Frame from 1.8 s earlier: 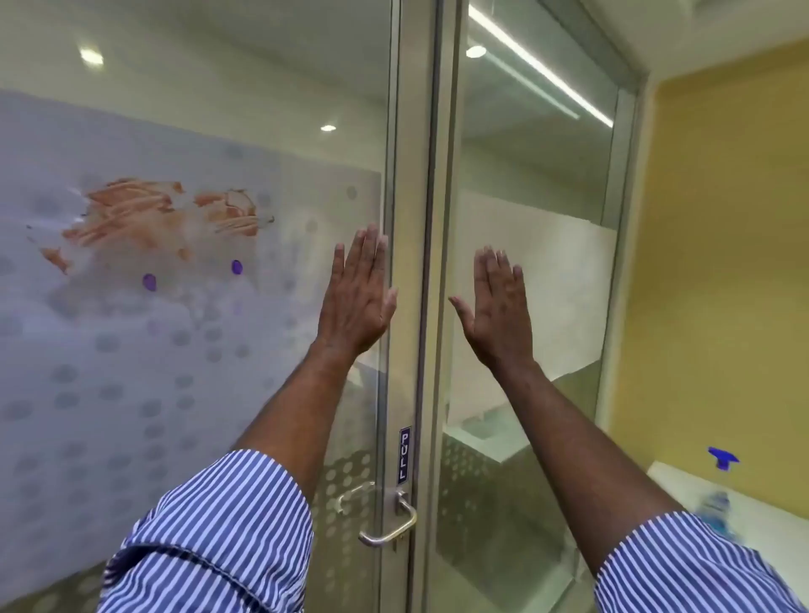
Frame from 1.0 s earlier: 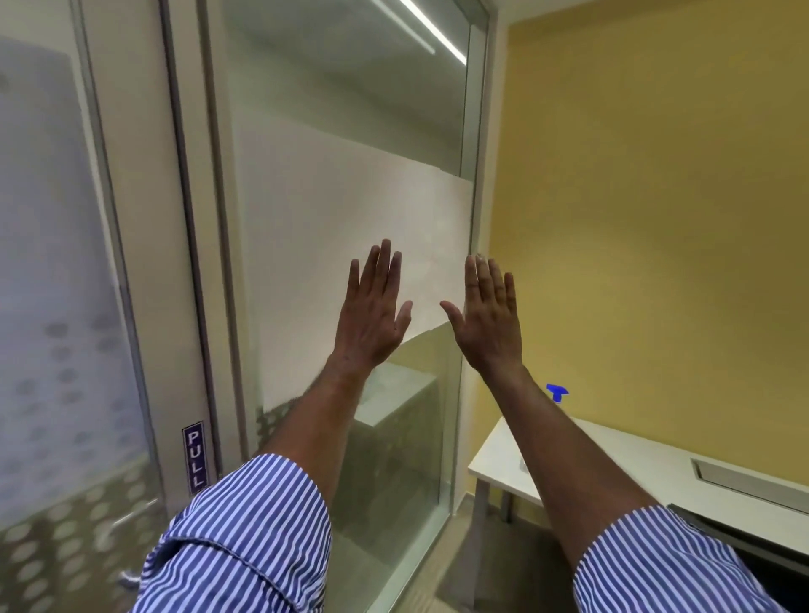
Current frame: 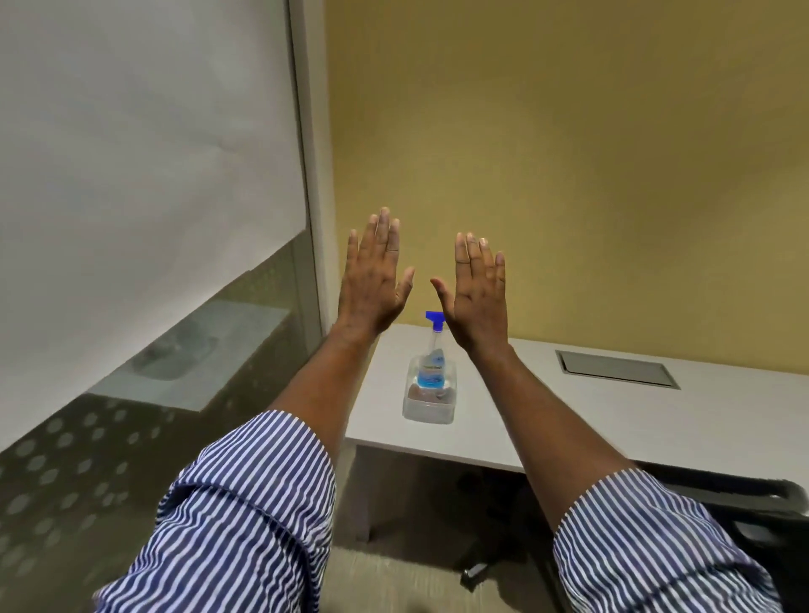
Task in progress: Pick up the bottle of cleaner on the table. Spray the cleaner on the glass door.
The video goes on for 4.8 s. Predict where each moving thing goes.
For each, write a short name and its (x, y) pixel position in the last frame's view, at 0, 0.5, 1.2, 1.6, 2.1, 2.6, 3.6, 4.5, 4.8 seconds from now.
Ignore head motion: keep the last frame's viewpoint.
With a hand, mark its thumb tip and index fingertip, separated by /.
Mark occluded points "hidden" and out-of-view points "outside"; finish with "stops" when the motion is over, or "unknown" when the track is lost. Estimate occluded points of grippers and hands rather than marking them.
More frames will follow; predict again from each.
clear spray bottle with blue nozzle: (434, 358) (434, 358) (434, 358) (436, 345) (433, 339) (435, 296) (393, 303) outside hidden
left hand: (411, 267)/(391, 223) (440, 299)/(429, 269) (437, 340)/(423, 325) (439, 348)/(430, 341) (436, 346)/(429, 339) (425, 305)/(426, 308) (362, 312)/(365, 323) outside unknown
right hand: (436, 277)/(463, 238) (463, 287)/(480, 263) (442, 323)/(455, 305) (431, 335)/(435, 321) (426, 324)/(424, 321) (431, 264)/(427, 268) (383, 273)/(381, 264) outside unknown

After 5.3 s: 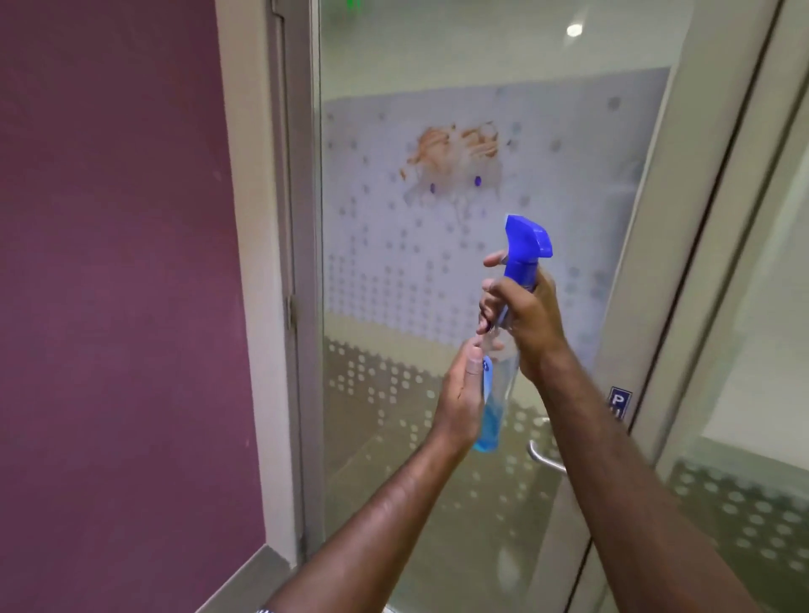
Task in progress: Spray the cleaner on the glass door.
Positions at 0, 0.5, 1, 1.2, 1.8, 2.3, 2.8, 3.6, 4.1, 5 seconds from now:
clear spray bottle with blue nozzle: (503, 340) (449, 232) (399, 179) (389, 175) (405, 165) (451, 176) (488, 222) (714, 316) outside hidden
left hand: (474, 348)/(501, 334) (452, 248)/(442, 235) (403, 194)/(405, 179) (387, 186)/(403, 178) (402, 176)/(421, 169) (442, 183)/(470, 181) (470, 230)/(506, 227) (699, 340)/(735, 324) outside unknown
right hand: (486, 286)/(484, 269) (434, 181)/(439, 173) (387, 129)/(401, 129) (377, 123)/(392, 126) (402, 112)/(410, 117) (457, 118)/(465, 125) (499, 172)/(508, 171) (716, 237)/(748, 234) outside unknown

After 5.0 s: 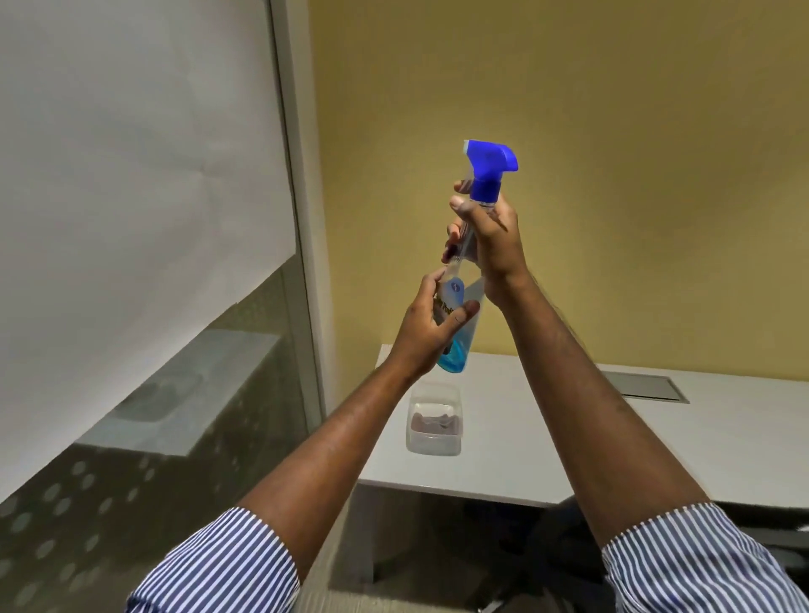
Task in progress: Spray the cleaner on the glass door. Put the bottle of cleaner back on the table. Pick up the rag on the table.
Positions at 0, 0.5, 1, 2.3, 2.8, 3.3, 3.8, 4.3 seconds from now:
clear spray bottle with blue nozzle: (466, 265) (525, 267) (544, 274) (502, 380) stops
left hand: (472, 297)/(450, 270) (530, 299)/(508, 273) (550, 299)/(531, 282) (499, 391)/(493, 381) (499, 398)/(491, 387) (490, 392)/(485, 377) (452, 395)/(453, 383) (426, 410)/(421, 399)
right hand: (453, 203)/(456, 193) (521, 224)/(518, 211) (542, 243)/(535, 229) (504, 365)/(505, 358) (504, 374)/(504, 366) (508, 380)/(510, 366) (512, 413)/(514, 408) (450, 410)/(459, 406)

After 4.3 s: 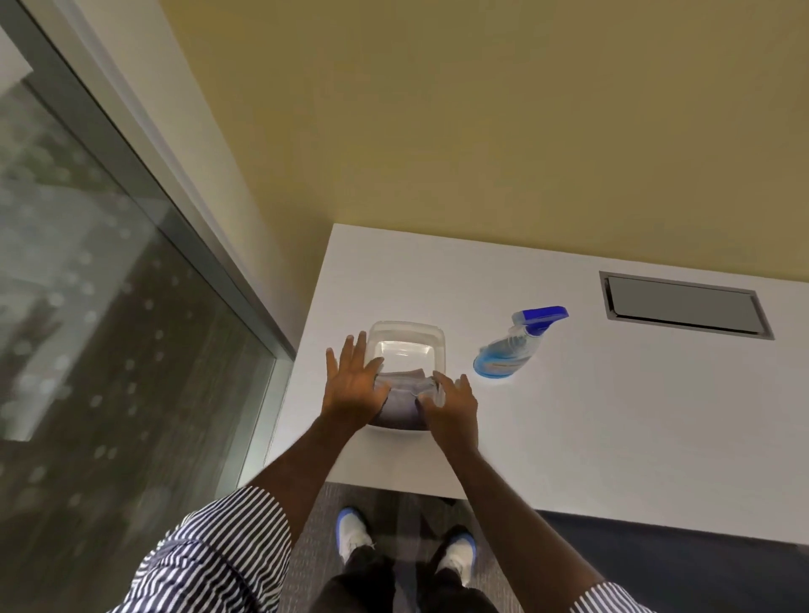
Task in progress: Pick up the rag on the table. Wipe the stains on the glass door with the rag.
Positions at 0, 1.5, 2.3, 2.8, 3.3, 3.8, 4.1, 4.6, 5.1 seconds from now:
folded gray rag: (403, 399) (402, 397) (404, 389) (406, 375) (405, 367) (394, 373) (377, 407) outside hidden
left hand: (385, 387)/(380, 364) (377, 383)/(377, 379) (386, 386)/(381, 377) (386, 371)/(381, 357) (385, 366)/(378, 354) (368, 374)/(348, 336) (347, 417)/(298, 375) outside unknown
right hand: (425, 391)/(439, 373) (429, 382)/(440, 373) (426, 383)/(425, 378) (423, 376)/(429, 371) (424, 367)/(428, 355) (422, 373)/(425, 357) (415, 403)/(413, 383) outside unknown

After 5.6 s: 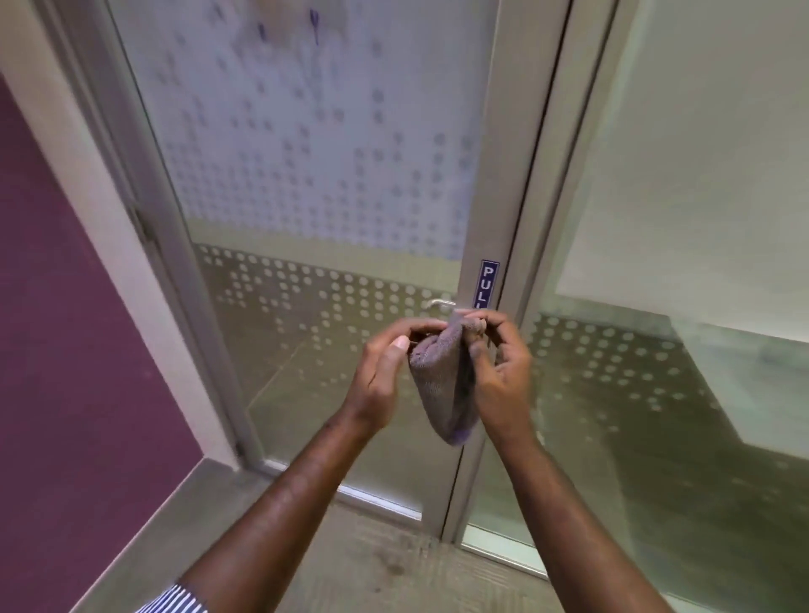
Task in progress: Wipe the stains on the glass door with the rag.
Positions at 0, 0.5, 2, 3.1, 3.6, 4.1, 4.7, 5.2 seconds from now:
folded gray rag: (446, 377) (318, 245) (314, 128) (273, 146) (222, 99) (237, 88) outside (299, 13)
left hand: (409, 335)/(440, 326) (292, 213)/(296, 203) (217, 91)/(186, 37) (186, 77)/(157, 30) (187, 80)/(154, 29) (164, 20)/outside (173, 25)/outside (157, 20)/outside
right hand: (469, 338)/(462, 320) (335, 200)/(325, 180) (294, 119)/(331, 106) (270, 161)/(256, 125) (202, 109)/(202, 74) (227, 92)/(217, 55) outside (288, 20)/outside

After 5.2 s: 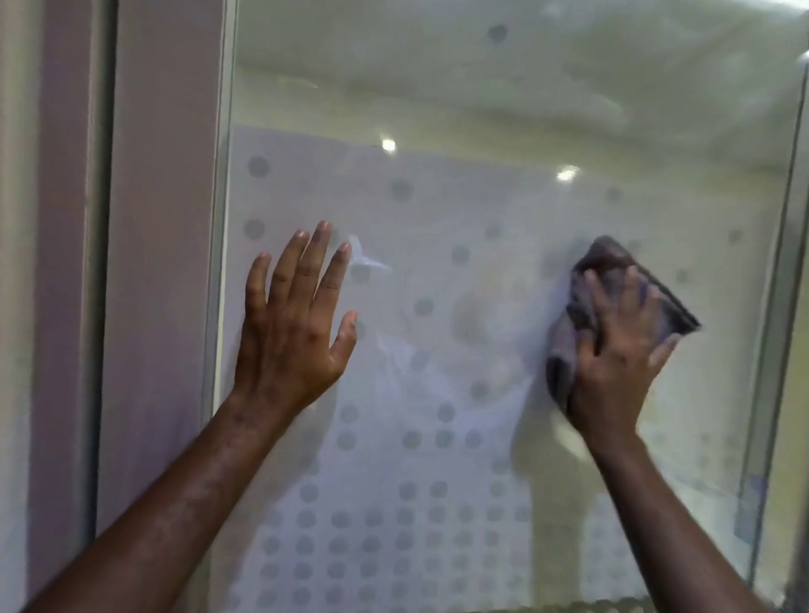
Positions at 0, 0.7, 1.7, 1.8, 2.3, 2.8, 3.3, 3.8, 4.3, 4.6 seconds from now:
folded gray rag: (613, 322) (611, 264) (422, 289) (488, 266) (423, 251) (404, 278) (416, 262) (395, 427) (395, 341) (439, 254)
left hand: (343, 307)/(333, 240) (341, 305)/(323, 232) (339, 305)/(299, 226) (340, 306)/(298, 227) (342, 306)/(300, 227) (344, 312)/(300, 228) (346, 311)/(300, 228) (321, 300)/(297, 226) (308, 305)/(300, 226) (347, 305)/(284, 223)
right hand: (578, 324)/(594, 278) (584, 250)/(604, 209) (398, 308)/(374, 265) (451, 290)/(444, 238) (401, 270)/(376, 231) (389, 315)/(364, 272) (413, 286)/(382, 272) (380, 456)/(354, 429) (371, 361)/(353, 343) (393, 272)/(381, 231)

